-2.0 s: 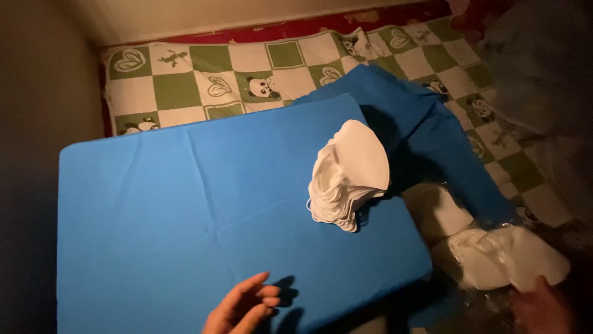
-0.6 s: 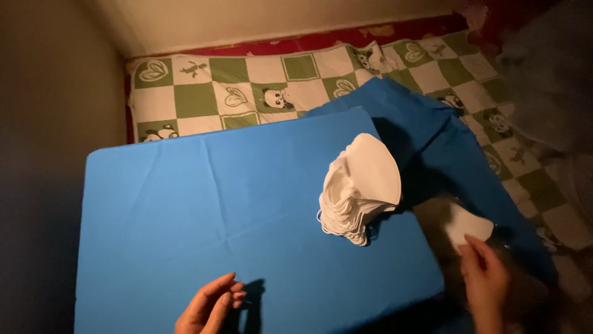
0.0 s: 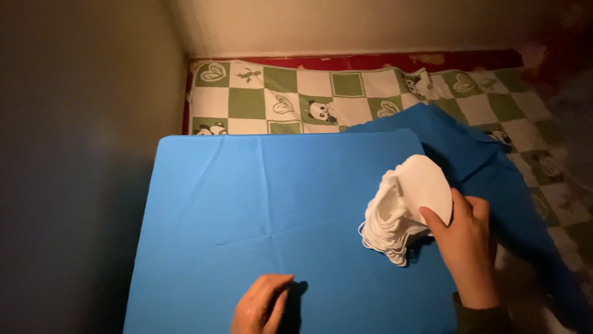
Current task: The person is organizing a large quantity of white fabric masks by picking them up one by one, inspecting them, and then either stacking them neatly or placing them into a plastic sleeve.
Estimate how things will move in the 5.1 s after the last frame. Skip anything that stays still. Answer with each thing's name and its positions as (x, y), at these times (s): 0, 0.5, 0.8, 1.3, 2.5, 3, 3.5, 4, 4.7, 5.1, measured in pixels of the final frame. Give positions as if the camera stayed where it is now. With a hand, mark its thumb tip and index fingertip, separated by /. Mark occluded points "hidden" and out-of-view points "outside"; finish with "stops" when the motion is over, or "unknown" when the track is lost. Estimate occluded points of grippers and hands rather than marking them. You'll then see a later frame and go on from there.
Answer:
white fabric mask: (423, 188) (421, 188) (421, 189) (422, 189) (297, 247) (297, 244) (298, 244) (298, 243) hidden hidden
white fabric mask: hidden hidden hidden hidden (420, 192) (420, 192) (419, 190) (418, 194) (301, 247) (293, 245)
left hand: (286, 294)/(292, 281) (286, 296)/(292, 281) (287, 295)/(292, 281) (286, 296)/(293, 281) (251, 247)/(253, 243) (255, 254)/(252, 244) (258, 256)/(252, 247) (259, 251)/(250, 237) (255, 246)/(258, 233) (258, 253)/(258, 242)
right hand: (424, 213)/(454, 192) (422, 214)/(453, 196) (422, 213)/(452, 192) (424, 213)/(453, 188) (326, 263)/(313, 243) (386, 244)/(387, 226) (425, 210)/(448, 195) (446, 213)/(455, 208) (335, 264)/(334, 230) (325, 262)/(318, 237)

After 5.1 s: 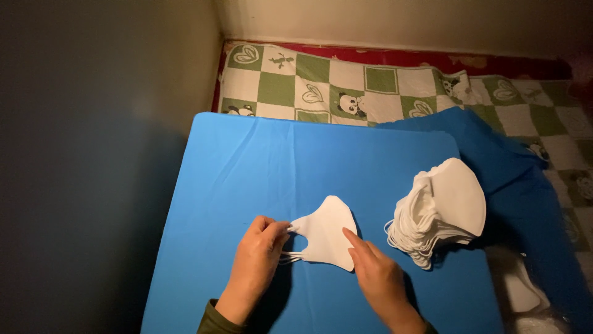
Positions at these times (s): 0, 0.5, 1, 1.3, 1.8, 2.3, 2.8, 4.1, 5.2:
white fabric mask: (457, 196) (457, 196) (457, 196) (457, 194) (462, 197) (360, 242) (333, 233) stops
left hand: (287, 238)/(288, 228) (282, 235)/(284, 226) (293, 279)/(296, 261) (303, 291)/(309, 278) (303, 289)/(308, 278) (323, 268)/(318, 225) (291, 230)/(291, 222) (311, 298)/(315, 289) (311, 298)/(315, 289)
right hand: (351, 255)/(347, 229) (355, 253)/(344, 228) (467, 220)/(502, 203) (461, 218)/(487, 204) (484, 220)/(495, 220) (391, 268)/(392, 242) (356, 256)/(361, 226) (467, 218)/(495, 205) (467, 222)/(476, 214)

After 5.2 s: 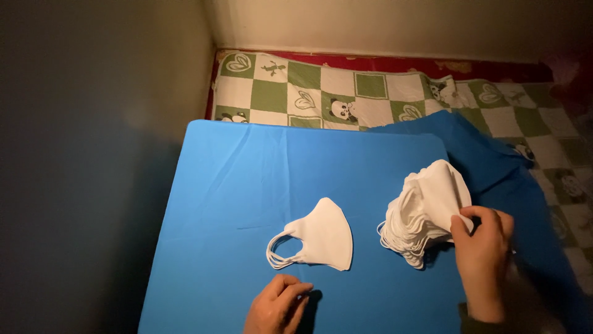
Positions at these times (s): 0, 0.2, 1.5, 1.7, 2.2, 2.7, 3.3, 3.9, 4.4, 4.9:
white fabric mask: (443, 195) (442, 197) (322, 236) (321, 236) (322, 235) (322, 235) (322, 235) (322, 235) hidden hidden
white fabric mask: hidden hidden (445, 195) (445, 195) (445, 195) (445, 195) (444, 195) (405, 236) (331, 240) (325, 239)
left hand: (306, 303)/(310, 294) (306, 303)/(311, 293) (280, 240)/(281, 229) (276, 239)/(278, 230) (280, 253)/(269, 229) (303, 301)/(307, 288) (304, 301)/(309, 288) (316, 273)/(302, 226) (284, 232)/(288, 224) (286, 244)/(288, 232)
right hand: (457, 222)/(465, 214) (458, 229)/(471, 220) (342, 258)/(342, 230) (342, 257)/(340, 232) (428, 241)/(432, 224) (449, 219)/(477, 205) (451, 219)/(470, 210) (435, 267)/(442, 250) (356, 258)/(362, 228) (345, 256)/(342, 232)

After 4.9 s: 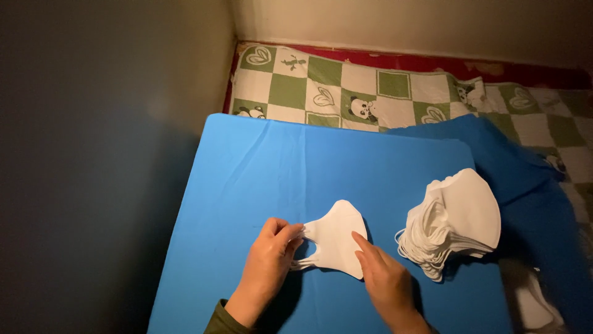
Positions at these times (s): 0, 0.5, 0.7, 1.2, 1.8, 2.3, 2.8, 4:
white fabric mask: (471, 207) (471, 207) (471, 207) (471, 207) (471, 207) (472, 201) (472, 199) (348, 240)
left hand: (299, 241)/(302, 230) (293, 233)/(295, 227) (297, 244)/(296, 225) (296, 249)/(288, 223) (317, 309)/(323, 301) (319, 309)/(325, 303) (319, 310)/(325, 303) (300, 230)/(303, 221)
right hand: (358, 257)/(357, 234) (361, 254)/(355, 233) (362, 252)/(354, 231) (417, 252)/(417, 233) (474, 221)/(502, 209) (473, 222)/(499, 208) (480, 220)/(495, 208) (370, 258)/(375, 233)

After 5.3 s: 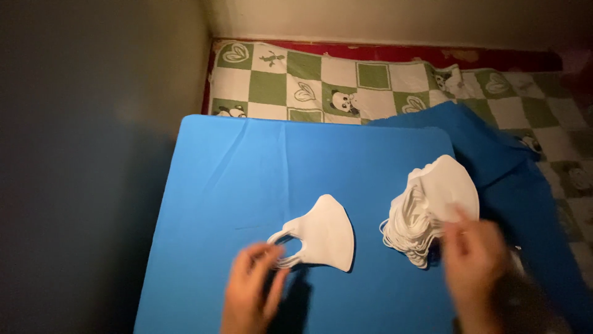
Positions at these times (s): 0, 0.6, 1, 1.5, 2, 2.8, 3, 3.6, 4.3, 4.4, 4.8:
white fabric mask: (449, 191) (449, 190) (449, 194) (357, 245) (323, 236) (324, 235) (324, 236) (324, 236) (324, 236) (324, 236) hidden
white fabric mask: hidden hidden hidden (450, 194) (450, 194) (450, 194) (450, 194) (449, 194) (444, 209) (422, 231) (345, 244)
left hand: (285, 272)/(280, 250) (326, 315)/(330, 313) (322, 314)/(331, 308) (319, 267)/(313, 232) (281, 235)/(283, 225) (281, 242)/(280, 228) (283, 248)/(275, 226) (322, 315)/(328, 313) (313, 304)/(322, 293) (313, 288)/(314, 261) (295, 247)/(301, 229)
right hand: (448, 225)/(452, 214) (455, 211)/(482, 194) (472, 217)/(484, 211) (394, 266)/(400, 234) (349, 251)/(352, 223) (351, 254)/(342, 229) (371, 250)/(371, 229) (457, 211)/(480, 196) (472, 240)/(485, 230) (456, 261)/(466, 243) (376, 262)/(379, 228)

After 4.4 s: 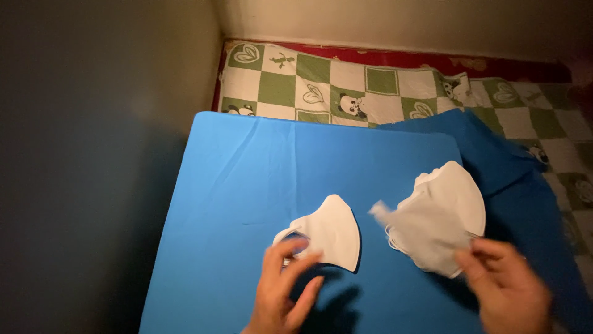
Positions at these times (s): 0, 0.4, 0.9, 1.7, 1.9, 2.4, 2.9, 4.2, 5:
white fabric mask: (429, 234) (352, 243) (331, 236) (331, 235) (333, 236) (333, 236) (333, 236) hidden hidden
white fabric mask: (458, 195) (458, 195) (458, 195) (458, 195) (458, 195) (458, 195) (461, 197) (333, 234) (333, 234)
left hand: (320, 284)/(322, 257) (303, 243)/(309, 226) (294, 236)/(296, 222) (290, 242)/(289, 223) (289, 253)/(281, 226) (325, 314)/(330, 306) (324, 314)/(330, 305) (292, 231)/(294, 219) (290, 241)/(289, 222)
right hand: (462, 265)/(473, 248) (381, 262)/(386, 229) (353, 254)/(351, 227) (357, 254)/(351, 230) (400, 256)/(402, 234) (463, 227)/(493, 212) (470, 223)/(488, 215) (355, 263)/(355, 236) (354, 265)/(349, 242)

